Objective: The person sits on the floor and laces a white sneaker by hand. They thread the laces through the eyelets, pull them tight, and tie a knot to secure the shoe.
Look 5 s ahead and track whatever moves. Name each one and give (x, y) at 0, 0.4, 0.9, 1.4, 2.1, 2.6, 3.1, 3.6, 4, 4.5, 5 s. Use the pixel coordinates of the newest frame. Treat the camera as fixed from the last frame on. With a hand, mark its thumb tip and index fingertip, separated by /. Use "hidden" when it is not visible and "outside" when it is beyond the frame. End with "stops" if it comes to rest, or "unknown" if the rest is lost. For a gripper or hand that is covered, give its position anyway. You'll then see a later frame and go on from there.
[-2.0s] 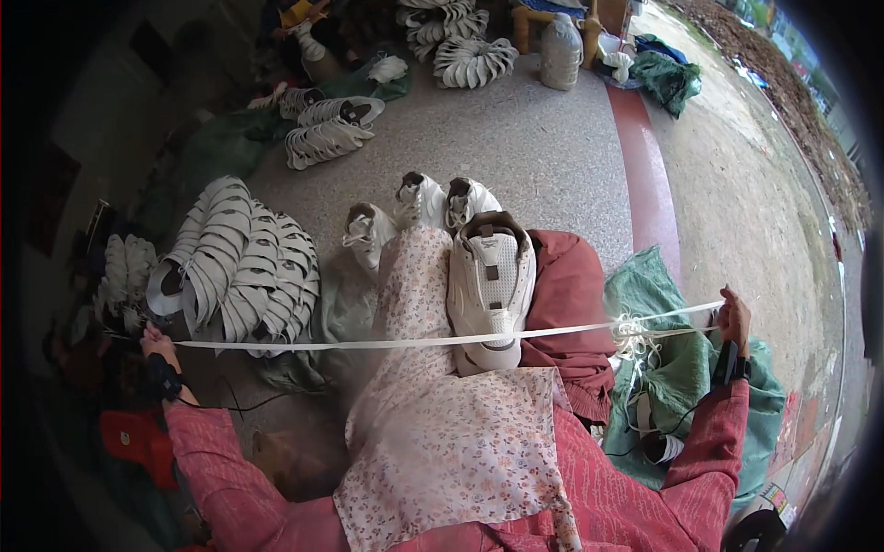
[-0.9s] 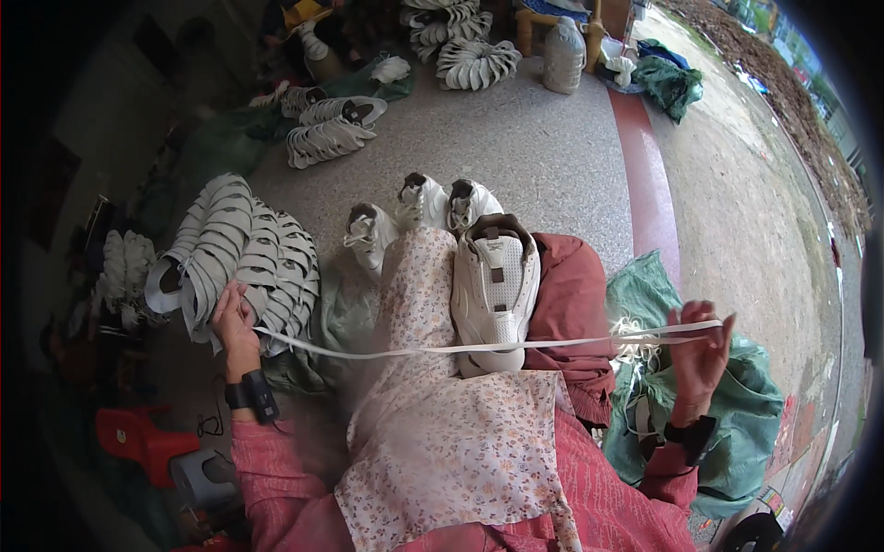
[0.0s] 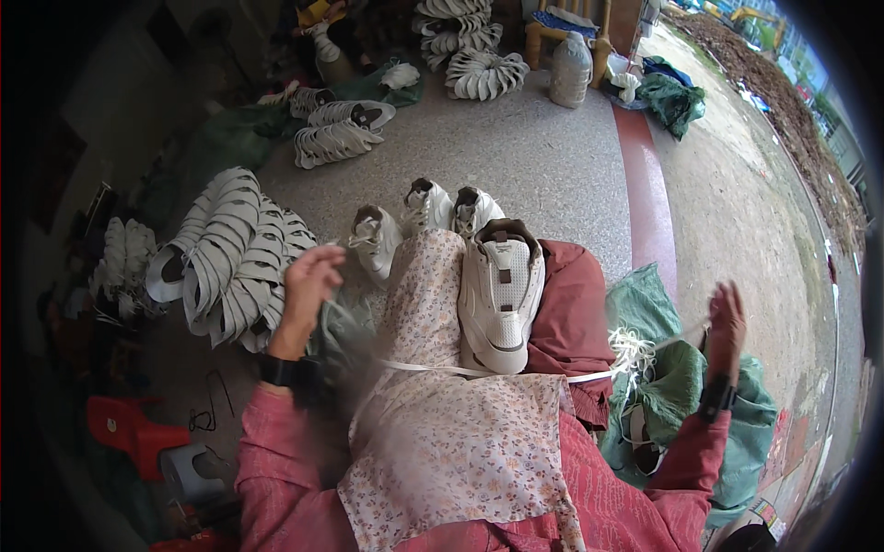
flat white shoelace: (490, 373) (508, 322) (508, 320) (507, 321) (507, 317) (507, 316) (505, 312) (496, 307) (504, 310) stops
left hand: (327, 259)/(338, 251) (497, 307)/(501, 299) (500, 313)/(501, 308) (501, 313)/(501, 308) (501, 318)/(501, 304) (499, 320)/(502, 302) (497, 316)/(498, 308) (267, 280)/(262, 280) (280, 275)/(290, 261) (198, 327)/(203, 337) (219, 316)/(211, 304)
right hand: (728, 295)/(729, 280) (533, 321)/(532, 314) (527, 323)/(527, 317) (526, 325)/(525, 316) (532, 321)/(526, 309) (524, 317)/(517, 304) (522, 316)/(518, 307) (535, 335)/(538, 326) (711, 340)/(703, 348) (747, 396)/(746, 388) (700, 334)/(703, 326)

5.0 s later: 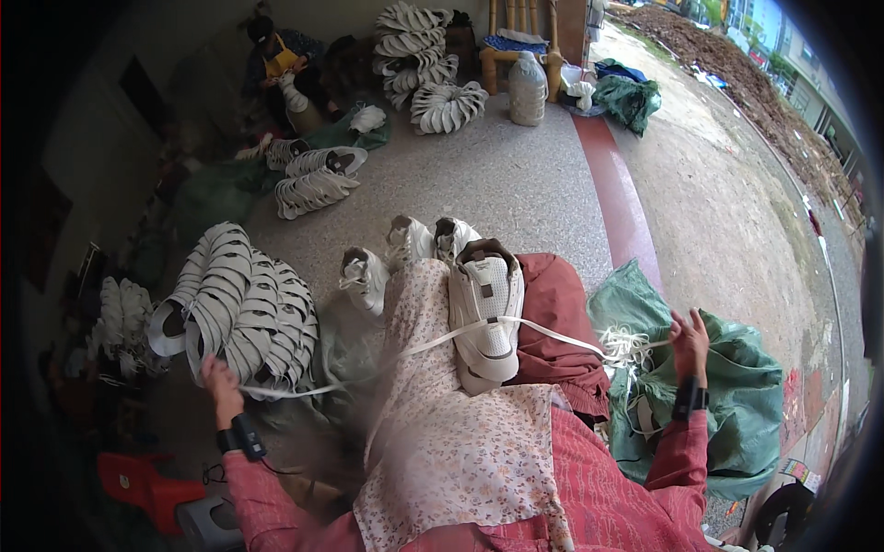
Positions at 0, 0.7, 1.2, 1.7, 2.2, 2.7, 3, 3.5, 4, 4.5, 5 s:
flat white shoelace: (490, 320) (512, 323) (509, 326) (510, 322) (513, 319) (512, 322) (507, 324) (473, 333) (503, 330) (508, 328) (511, 329)
left hand: (219, 362)/(209, 351) (505, 319)/(508, 310) (506, 314)/(509, 313) (505, 319)/(510, 315) (507, 315)/(513, 310) (512, 317)/(520, 309) (501, 308)/(502, 303) (352, 283)/(350, 263) (466, 327)/(465, 328) (475, 330)/(467, 331) (484, 327)/(476, 329)
right hand: (685, 317)/(687, 309) (534, 325)/(533, 328) (526, 328)/(525, 330) (520, 327)/(525, 314) (528, 328)/(521, 306) (525, 330)/(530, 316) (522, 336)/(531, 316) (515, 331)/(511, 310) (596, 276)/(585, 277) (652, 290)/(644, 288) (586, 300)/(582, 295)

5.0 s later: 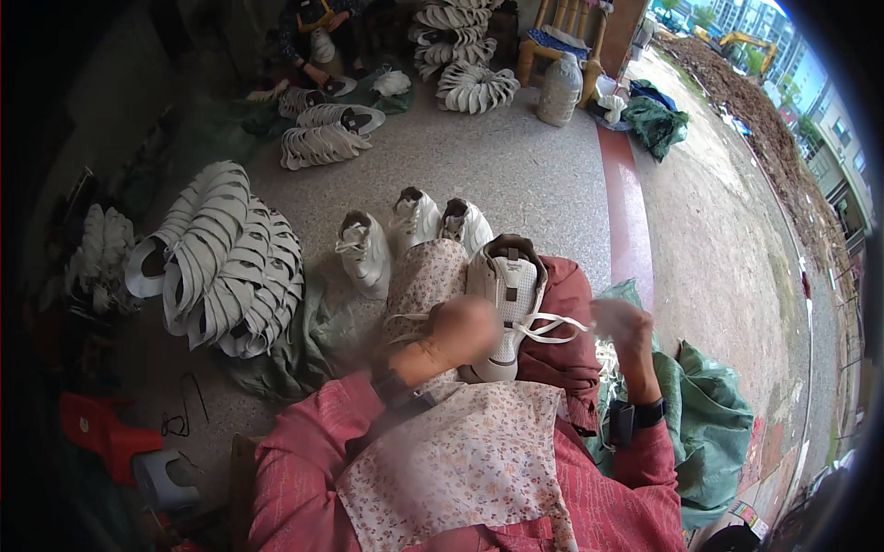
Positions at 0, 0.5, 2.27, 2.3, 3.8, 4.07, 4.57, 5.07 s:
white sneaker with brown lining: (503, 306) (500, 308) (505, 311) (505, 311) (520, 325) stops
flat white shoelace: (519, 327) (496, 323) (508, 330) (508, 330) (527, 333) (528, 330) stops
left hand: (491, 321)/(482, 321) (484, 320)/(492, 299) (483, 330)/(480, 318) (482, 330)/(480, 318) (523, 247)/(544, 262) (522, 256)/(533, 273) (507, 254)/(520, 264) (510, 262)/(508, 255)
right hand: (598, 311)/(594, 306) (507, 312)/(502, 310) (500, 320)/(502, 316) (501, 320)/(502, 317) (540, 249)/(542, 235) (533, 253)/(533, 232) (526, 258)/(510, 247) (522, 247)/(508, 237)

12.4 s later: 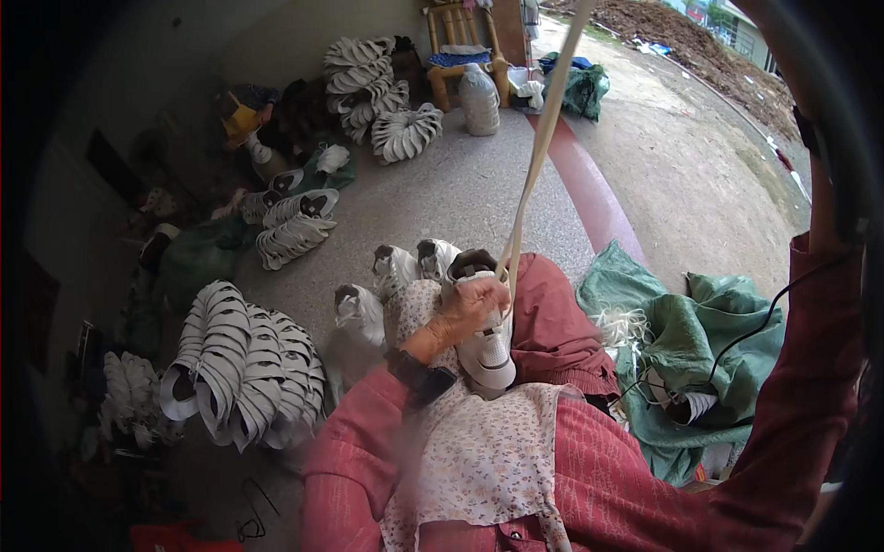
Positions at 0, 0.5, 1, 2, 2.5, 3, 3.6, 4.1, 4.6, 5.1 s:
flat white shoelace: (508, 276) (493, 322) (498, 324) (502, 333) (507, 331) (505, 329) (476, 320) (483, 319) (466, 317) (481, 324)
left hand: (505, 296)/(508, 295) (296, 324)/(310, 321) (476, 320)/(477, 311) (500, 325)/(498, 318) (501, 324)/(501, 315) (501, 321)/(500, 316) (272, 285)/(267, 280) (474, 317)/(473, 303) (431, 306)/(423, 307) (326, 343)/(327, 337)

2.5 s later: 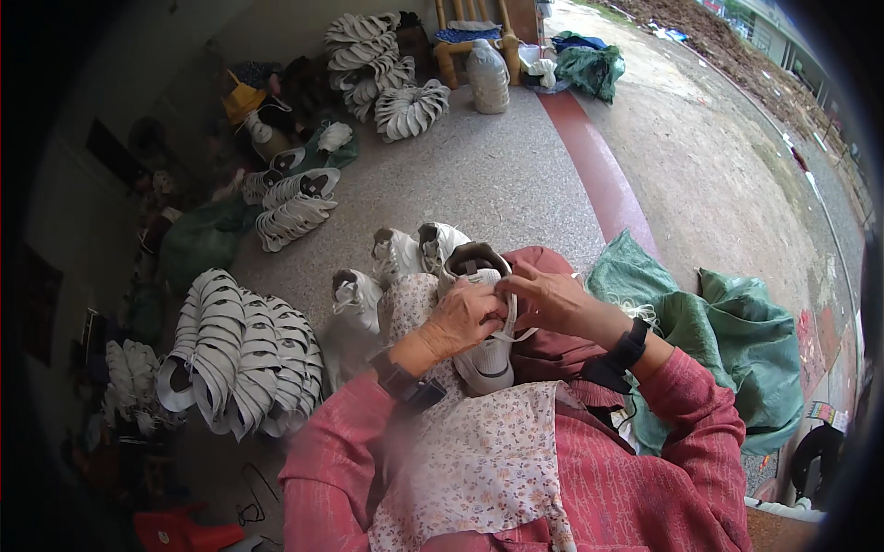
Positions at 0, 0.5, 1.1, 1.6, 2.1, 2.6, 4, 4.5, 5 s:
flat white shoelace: (506, 333) (504, 330) (474, 316) (480, 320) (462, 317) (477, 326) (466, 338) (465, 340) (462, 343)
left hand: (500, 324)/(500, 315) (500, 322)/(499, 316) (262, 276)/(257, 272) (470, 318)/(469, 302) (424, 305)/(416, 305) (316, 338)/(318, 332) (452, 333)/(450, 333) (454, 335)/(450, 336) (461, 326)/(458, 307)
right hand: (518, 324)/(507, 292) (513, 321)/(518, 303) (506, 299)/(502, 290) (503, 304)/(493, 299) (477, 306)/(484, 300) (720, 251)/(709, 271) (477, 341)/(473, 337) (474, 342)/(471, 338) (483, 356)/(477, 346)

